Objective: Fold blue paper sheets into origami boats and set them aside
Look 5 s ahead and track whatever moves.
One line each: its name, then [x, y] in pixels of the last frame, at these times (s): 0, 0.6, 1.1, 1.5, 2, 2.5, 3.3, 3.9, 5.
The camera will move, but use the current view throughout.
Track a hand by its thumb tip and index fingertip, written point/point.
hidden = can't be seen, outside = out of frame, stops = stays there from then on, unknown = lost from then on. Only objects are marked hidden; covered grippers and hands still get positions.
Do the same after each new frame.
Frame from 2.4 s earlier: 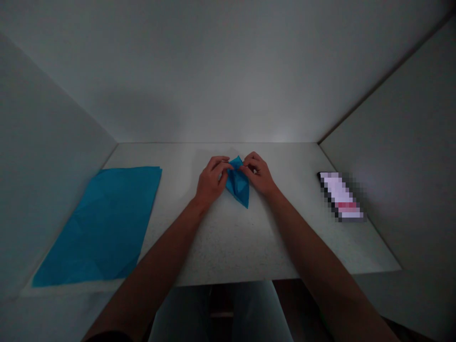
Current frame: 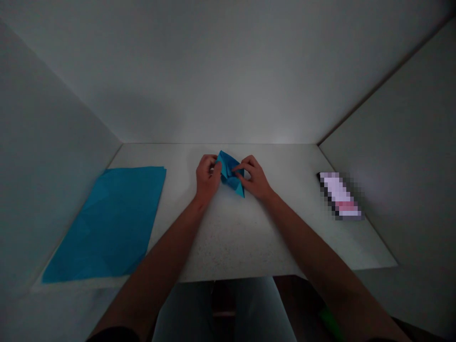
blue paper sheet: [231, 173] [240, 176] [242, 177] [243, 168] [247, 173] [249, 181] [250, 169] hidden [121, 212]
left hand: [220, 160]/[217, 170] [232, 165]/[227, 173] [215, 155]/[214, 162] [208, 153]/[207, 159] [216, 155]/[213, 160] [211, 154]/[209, 157] [214, 164]/[210, 151] unknown
right hand: [236, 173]/[233, 171] [241, 164]/[244, 168] [274, 144]/[273, 157] [282, 144]/[282, 153] [280, 146]/[279, 153] [278, 153]/[279, 157] [287, 149]/[286, 154] [285, 151]/[280, 158] [284, 152]/[281, 159]

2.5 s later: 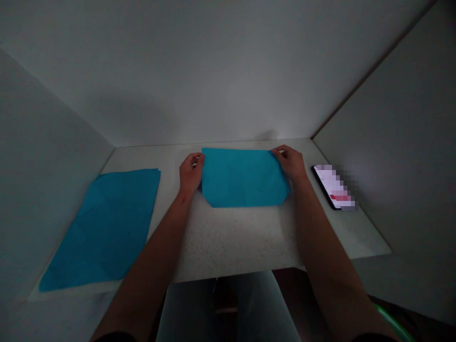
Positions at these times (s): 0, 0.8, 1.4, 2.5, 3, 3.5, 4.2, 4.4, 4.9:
blue paper sheet: [244, 178] [244, 166] hidden [116, 216] [116, 216] [125, 215] [147, 205] [153, 202] [223, 215]
left hand: [204, 153]/[203, 156] [208, 163]/[203, 150] unknown
right hand: [271, 149]/[273, 152] [280, 144]/[280, 149] [278, 146]/[274, 153] [277, 147]/[274, 155] [269, 157]/[270, 164] [265, 186]/[266, 188] [259, 185]/[265, 189] [260, 186]/[263, 185] [254, 223]/[246, 205]

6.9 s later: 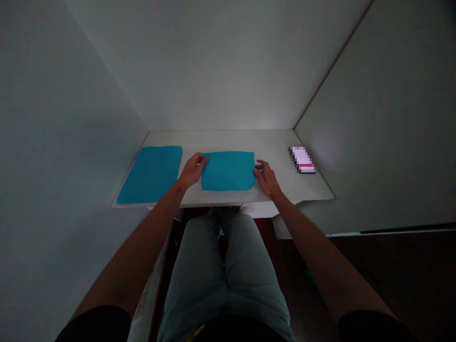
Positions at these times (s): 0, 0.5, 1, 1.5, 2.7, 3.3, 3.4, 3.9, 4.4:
blue paper sheet: [228, 171] [230, 171] [233, 181] [223, 185] [229, 179] [230, 179] [232, 180] [232, 182] [235, 183]
left hand: [207, 159]/[205, 164] [226, 178]/[225, 166] [228, 188]/[231, 175] [227, 191]/[229, 191] [240, 188]/[234, 174] [232, 183]/[231, 173] [224, 178]/[221, 169] [221, 177]/[215, 168] [235, 196]/[236, 178]
right hand: [254, 170]/[254, 160] [248, 174]/[244, 167] [243, 181]/[242, 171] [250, 172]/[247, 167] [248, 174]/[250, 176] [244, 182]/[238, 176] stops

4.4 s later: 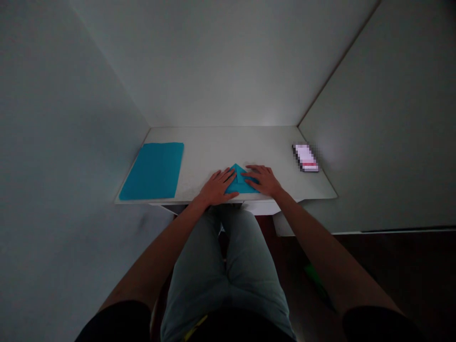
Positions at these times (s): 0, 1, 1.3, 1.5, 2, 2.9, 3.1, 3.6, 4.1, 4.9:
blue paper sheet: [237, 181] [236, 184] [237, 186] [238, 185] [237, 188] [237, 190] [239, 195] stops
left hand: [237, 193]/[238, 175] [225, 191]/[231, 187] [224, 185]/[227, 179] [224, 185]/[228, 177] [222, 203]/[227, 190] [221, 190]/[227, 184] [218, 203]/[226, 191] [217, 203]/[224, 195] [222, 196]/[221, 181] [221, 198]/[218, 183]
right hand: [246, 180]/[241, 175] [248, 195]/[242, 184] [251, 186]/[244, 173] [252, 184]/[245, 175] [252, 203]/[245, 189] [253, 191]/[245, 185] [258, 203]/[250, 190] [257, 193]/[251, 191] [255, 192]/[251, 177] [254, 191]/[251, 181]

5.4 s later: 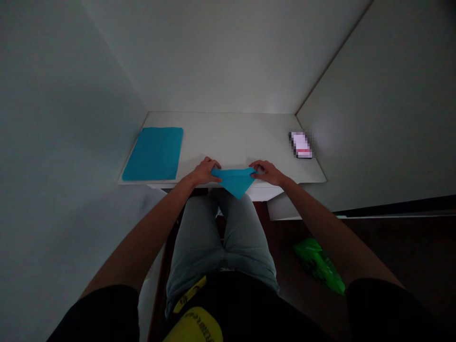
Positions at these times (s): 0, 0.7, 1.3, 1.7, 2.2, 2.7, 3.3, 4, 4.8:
blue paper sheet: [237, 181] [238, 181] [239, 186] [237, 160] stops
left hand: [220, 181]/[219, 168] [220, 178]/[222, 176] [219, 185]/[221, 182] [222, 167]/[220, 165] [221, 168]/[220, 163] [220, 165]/[219, 160] [220, 164]/[219, 160] [219, 165]/[219, 159] [218, 162]/[215, 165]
right hand: [251, 176]/[249, 168] [253, 179]/[249, 171] [255, 183]/[255, 180] [254, 165]/[254, 164] [252, 167]/[252, 164] [254, 164]/[252, 163] [255, 163]/[253, 164] [254, 163]/[252, 164] [244, 164]/[247, 156]

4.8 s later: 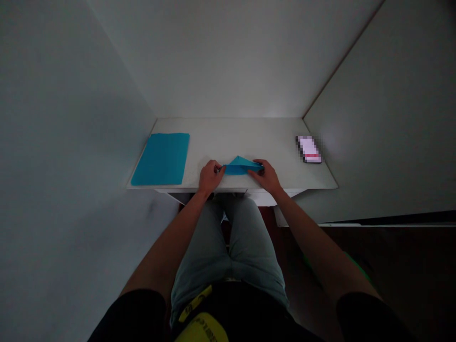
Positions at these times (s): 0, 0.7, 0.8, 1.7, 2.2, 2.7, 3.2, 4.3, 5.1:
blue paper sheet: [241, 166] [236, 170] [236, 169] [238, 176] [241, 170] [241, 177] [234, 160] [243, 164] [239, 166]
left hand: [224, 168]/[220, 170] [229, 173]/[226, 172] [228, 173]/[225, 164] [232, 181]/[237, 170] [233, 171]/[233, 174] [231, 185]/[236, 176] [230, 163]/[226, 156] [240, 172]/[239, 159] [236, 164]/[235, 160]
right hand: [250, 170]/[253, 162] [244, 176]/[237, 169] [244, 177]/[238, 170] [245, 185]/[241, 172] [249, 170]/[247, 169] [254, 179]/[247, 176] [249, 169]/[245, 163] [243, 169]/[243, 163] [243, 164]/[245, 163]

